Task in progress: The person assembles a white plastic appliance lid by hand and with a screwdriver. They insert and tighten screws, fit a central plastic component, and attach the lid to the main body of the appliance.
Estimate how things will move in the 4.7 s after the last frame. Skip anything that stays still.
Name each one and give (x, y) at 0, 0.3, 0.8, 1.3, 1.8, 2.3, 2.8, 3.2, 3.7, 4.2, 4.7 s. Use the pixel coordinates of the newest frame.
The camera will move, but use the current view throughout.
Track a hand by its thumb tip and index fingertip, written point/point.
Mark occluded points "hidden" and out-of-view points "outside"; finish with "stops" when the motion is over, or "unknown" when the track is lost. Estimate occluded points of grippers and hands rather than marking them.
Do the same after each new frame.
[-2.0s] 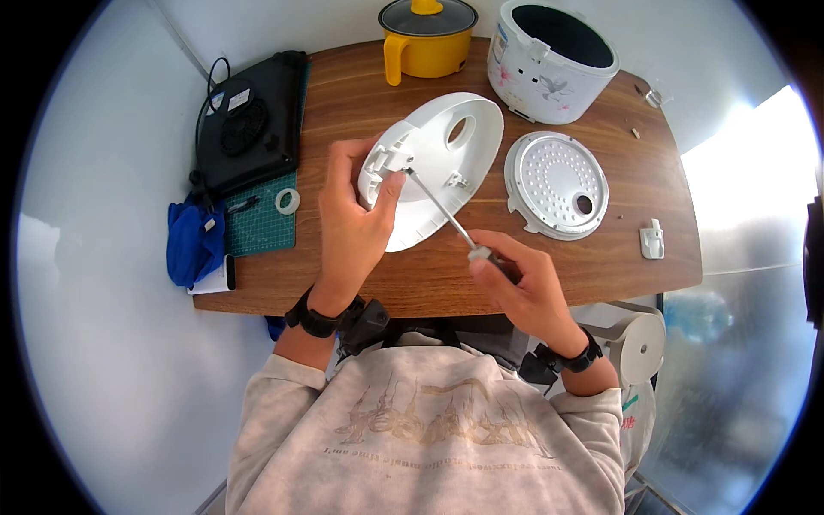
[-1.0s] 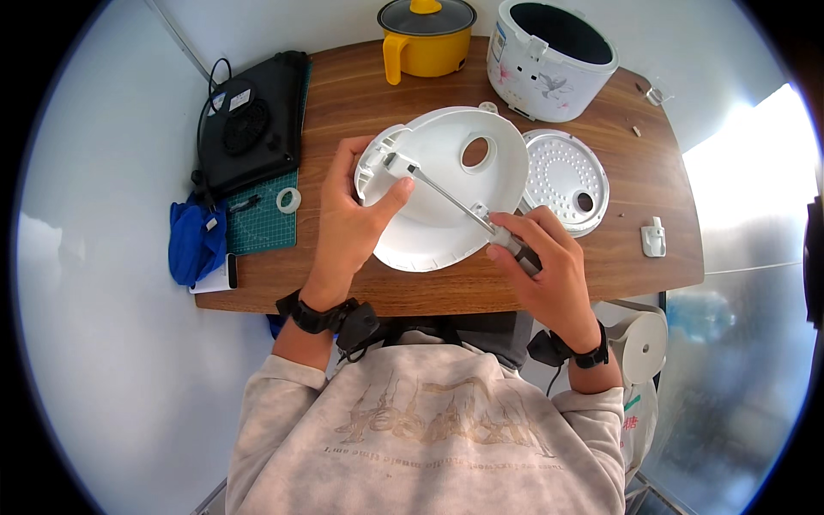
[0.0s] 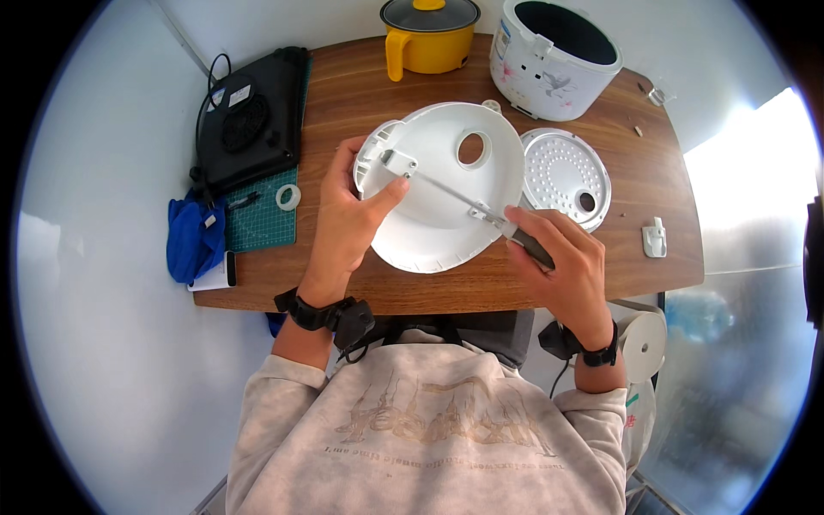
white plastic rice cooker lid: (442, 187) (443, 187) (442, 185) (438, 180) (433, 165) (429, 158) (443, 178) (444, 179) (448, 181) (447, 181) (438, 169)
gray-handled screwdriver: (494, 219) (499, 204) (497, 202) (493, 208) (459, 243) (446, 262) (495, 228) (497, 239) (493, 230) (488, 233) (472, 241)
right hand: (519, 241)/(513, 213) (533, 224)/(519, 200) (537, 226)/(516, 198) (534, 236)/(508, 203) (463, 274)/(460, 238) (444, 287)/(427, 269) (503, 261)/(497, 227) (508, 261)/(503, 239) (498, 254)/(500, 229) (495, 258)/(495, 231) (472, 265)/(472, 243)

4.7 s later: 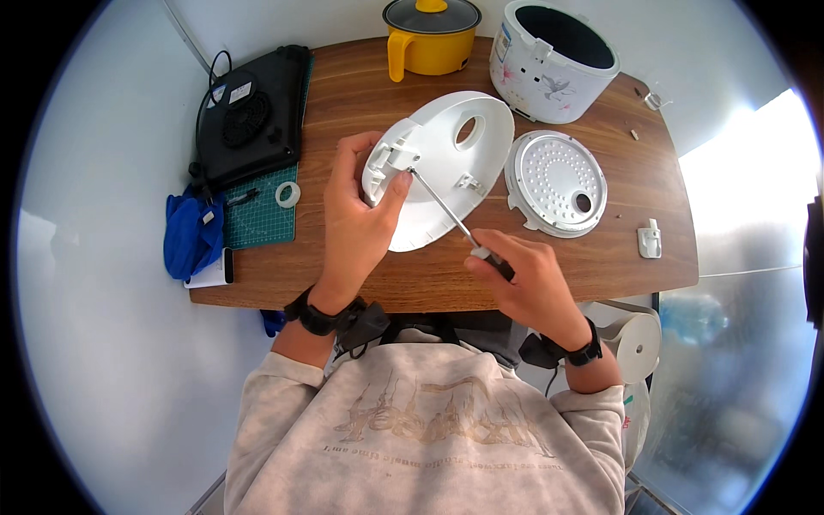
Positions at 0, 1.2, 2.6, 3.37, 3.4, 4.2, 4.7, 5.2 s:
white plastic rice cooker lid: (439, 169) (439, 167) (426, 156) (430, 163) (430, 163) (421, 156) (426, 162) (437, 171)
gray-handled screwdriver: (471, 239) (481, 215) (474, 220) (476, 210) (477, 211) (460, 231) (469, 213) (482, 228)
left hand: (412, 175)/(386, 141) (405, 170)/(377, 135) (403, 166)/(365, 135) (403, 171)/(368, 138) (404, 171)/(369, 138) (386, 169)/(366, 137) (400, 171)/(369, 137) (408, 183)/(383, 148)
right hand: (471, 263)/(471, 242) (499, 239)/(486, 207) (481, 241)/(476, 209) (505, 237)/(485, 200) (506, 238)/(486, 200) (466, 246)/(449, 229) (488, 237)/(478, 202) (499, 254)/(486, 224)

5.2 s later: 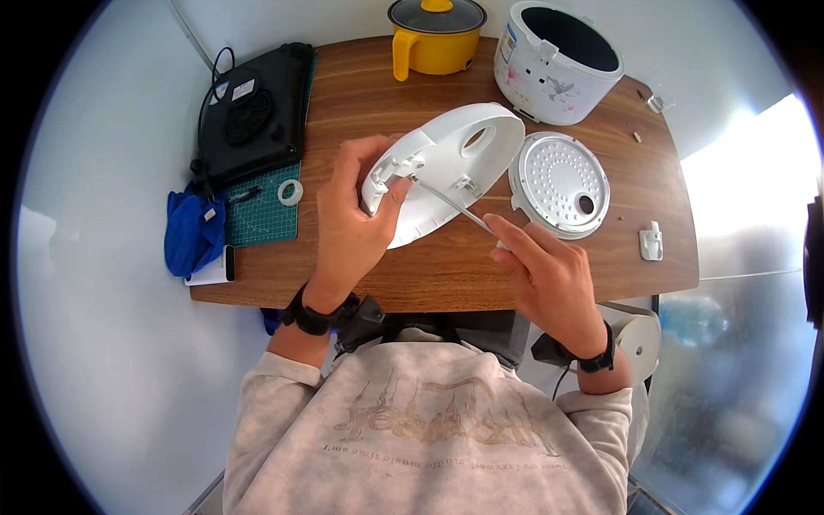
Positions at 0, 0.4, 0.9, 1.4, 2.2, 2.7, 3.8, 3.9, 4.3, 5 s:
white plastic rice cooker lid: (443, 170) (433, 154) (438, 169) (445, 174) (428, 168) (435, 175) (434, 170) (429, 162) (437, 165) (436, 179)
gray-handled screwdriver: (487, 228) (469, 245) (476, 217) (483, 233) (485, 231) (472, 226) (467, 243) (465, 245) (482, 219) (478, 231)
left hand: (414, 182)/(389, 146) (406, 173)/(376, 140) (407, 172)/(379, 135) (417, 182)/(398, 144) (399, 172)/(372, 134) (405, 176)/(378, 136) (406, 177)/(384, 152) (403, 174)/(380, 150) (411, 170)/(388, 137) (405, 181)/(395, 151)
right hand: (503, 254)/(491, 224) (483, 246)/(454, 252) (496, 241)/(487, 206) (491, 257)/(485, 222) (488, 254)/(487, 221) (483, 250)/(479, 216) (470, 259)/(460, 233) (474, 250)/(447, 248) (488, 242)/(482, 206) (485, 253)/(481, 219)

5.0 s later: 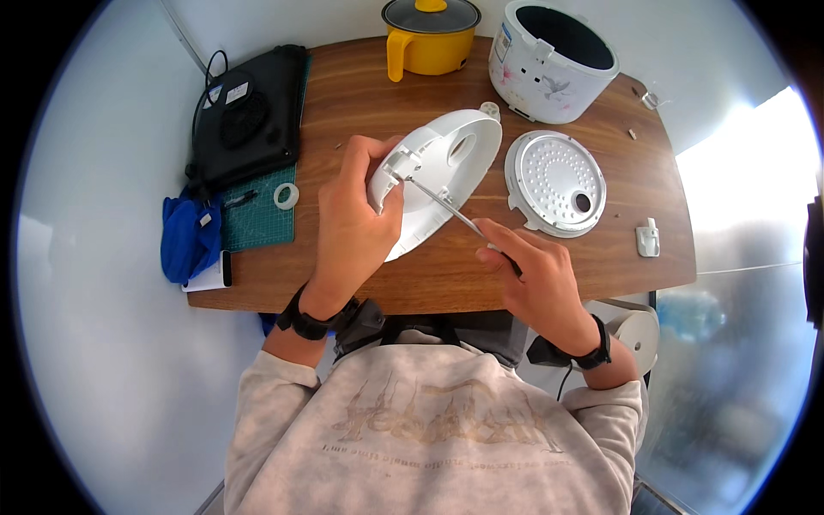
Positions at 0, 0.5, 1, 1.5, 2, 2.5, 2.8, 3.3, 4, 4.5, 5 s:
white plastic rice cooker lid: (435, 179) (428, 156) (434, 167) (430, 156) (430, 183) (421, 229) (417, 230) (415, 225) (415, 228) (414, 230) (415, 213)
gray-handled screwdriver: (478, 230) (463, 233) (470, 222) (459, 236) (530, 206) (506, 205) (479, 186) (455, 182) (463, 182) stops
small white round steam valve: (491, 112) (491, 112) (491, 112) (491, 112) (491, 112) (491, 112) (491, 112) (491, 112) (491, 116) (484, 145) (484, 197)
left hand: (404, 181)/(394, 151) (392, 168)/(378, 143) (398, 174)/(386, 148) (399, 164)/(378, 144) (394, 169)/(374, 136) (393, 187)/(394, 166) (386, 166)/(394, 167) (377, 159)/(397, 168) (376, 167)/(391, 162) (390, 178)/(393, 159) (365, 153)/(369, 139)
right hand: (486, 253)/(481, 219) (474, 244)/(448, 235) (490, 249)/(483, 214) (479, 233)/(442, 241) (545, 234)/(530, 222) (529, 244)/(533, 220) (510, 223)/(510, 197) (506, 233)/(504, 202) (499, 132)/(503, 104) (483, 160)/(490, 132) (488, 202)/(476, 187)

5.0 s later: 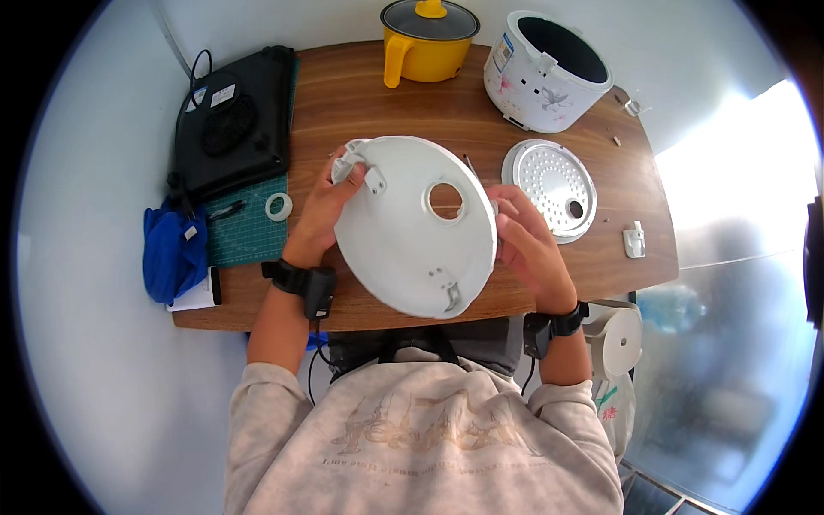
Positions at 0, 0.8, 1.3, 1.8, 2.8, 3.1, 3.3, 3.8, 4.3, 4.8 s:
white plastic rice cooker lid: (415, 225) (374, 260) (388, 264) (385, 262) (383, 263) (380, 263) (385, 258) (396, 260) (413, 298) (414, 310)
small white round steam valve: (494, 210) (499, 216) (456, 232) (430, 241) (423, 234) (421, 226) (411, 217) (436, 242) (461, 264) (480, 290)
left hand: (364, 164)/(366, 149) (386, 310)/(411, 315) (390, 321)/(418, 316) (387, 322)/(418, 314) (375, 329)/(406, 314) (367, 318)/(388, 300) (346, 282)/(357, 257) (338, 235)/(334, 213) (356, 330)/(348, 300) (377, 376)/(388, 385)
right hand: (495, 214)/(481, 198) (502, 222)/(501, 196) (460, 251)/(456, 212) (445, 260)/(429, 240) (442, 259)/(427, 226) (458, 278)/(432, 222) (448, 263)/(421, 208) (451, 252)/(436, 231) (476, 294)/(462, 241) (477, 300)/(471, 273)

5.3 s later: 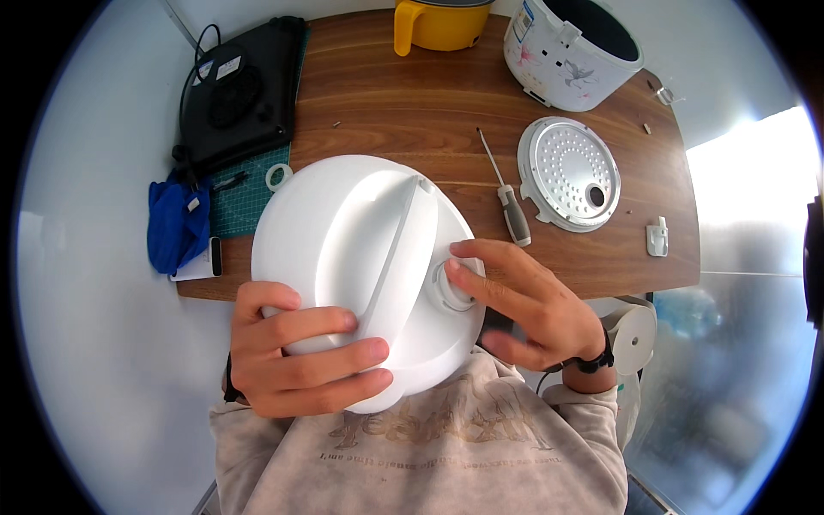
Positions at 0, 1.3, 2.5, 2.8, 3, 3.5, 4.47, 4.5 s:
white plastic rice cooker lid: (368, 281) (398, 251) (409, 281) (414, 275) (408, 264) (393, 249) (401, 253) (402, 253)
small white round steam valve: (456, 283) (455, 253) (414, 245) (409, 234) (395, 223) (372, 212) stops
left hand: (360, 360)/(381, 379) (331, 240)/(327, 210) (394, 229)/(404, 213) (386, 217)/(396, 209) (369, 205)/(383, 198) (339, 202)/(360, 190) (343, 198)/(364, 184) (343, 197)/(364, 183)
right hand: (480, 329)/(451, 274) (468, 275)/(465, 208) (421, 228)/(418, 212) (433, 216)/(425, 191) (453, 225)/(443, 182) (450, 212)/(441, 174) (293, 192)/(278, 177) (293, 191)/(278, 177)

